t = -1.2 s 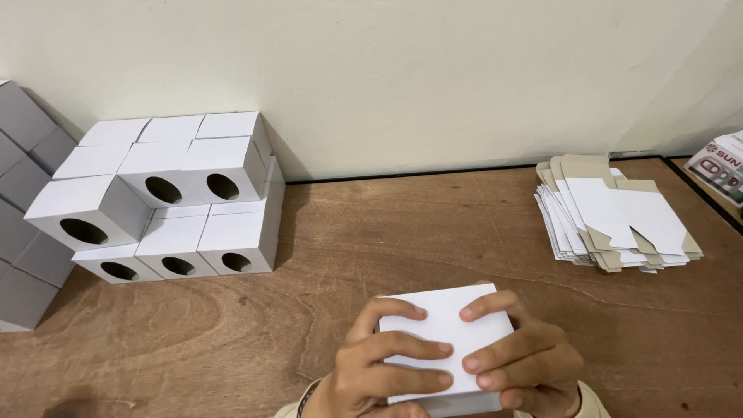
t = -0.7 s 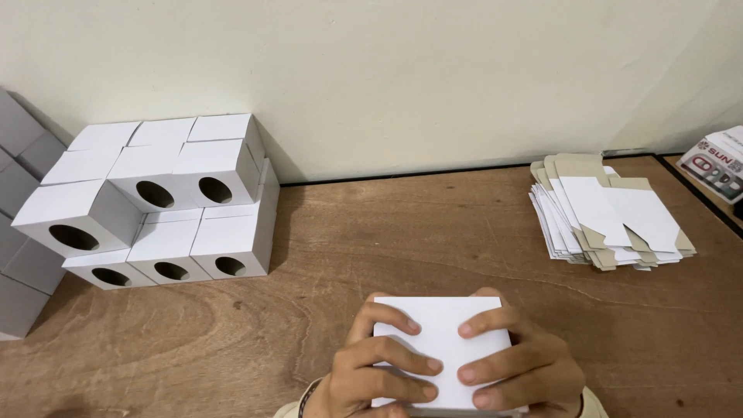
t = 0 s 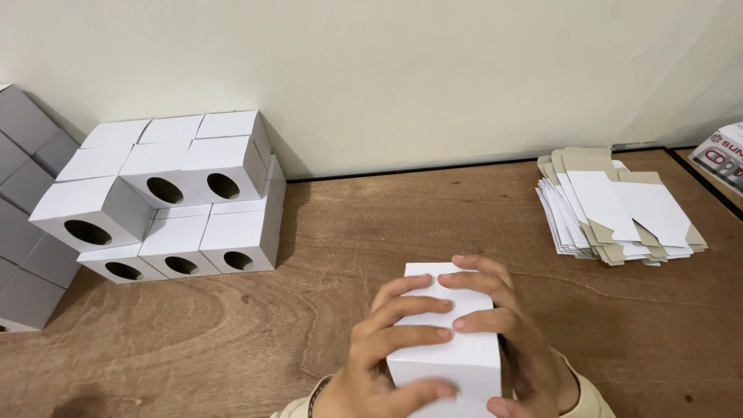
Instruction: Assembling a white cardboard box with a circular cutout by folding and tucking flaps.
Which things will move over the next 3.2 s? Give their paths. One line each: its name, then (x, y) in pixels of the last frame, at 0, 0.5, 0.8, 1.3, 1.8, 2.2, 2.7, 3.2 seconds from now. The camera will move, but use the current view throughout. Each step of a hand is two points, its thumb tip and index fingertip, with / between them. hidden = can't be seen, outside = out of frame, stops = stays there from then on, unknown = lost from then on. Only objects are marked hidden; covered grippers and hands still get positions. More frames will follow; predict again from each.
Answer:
white cardboard box with oval cutout: (448, 343) (437, 351) (464, 331) (441, 313) (439, 320) (418, 333) (428, 277) (445, 255)
left hand: (455, 392)/(442, 336) (404, 403)/(413, 365) (403, 334)/(408, 327) (435, 361)/(431, 346) (407, 350)/(421, 339) (363, 303)/(374, 256) (405, 306)/(347, 221) (398, 310)/(360, 229)
right hand: (493, 401)/(458, 332) (505, 395)/(494, 332) (506, 345)/(507, 320) (457, 355)/(461, 346) (480, 348)/(476, 335) (490, 372)/(470, 246) (488, 294)/(477, 232) (504, 277)/(488, 227)

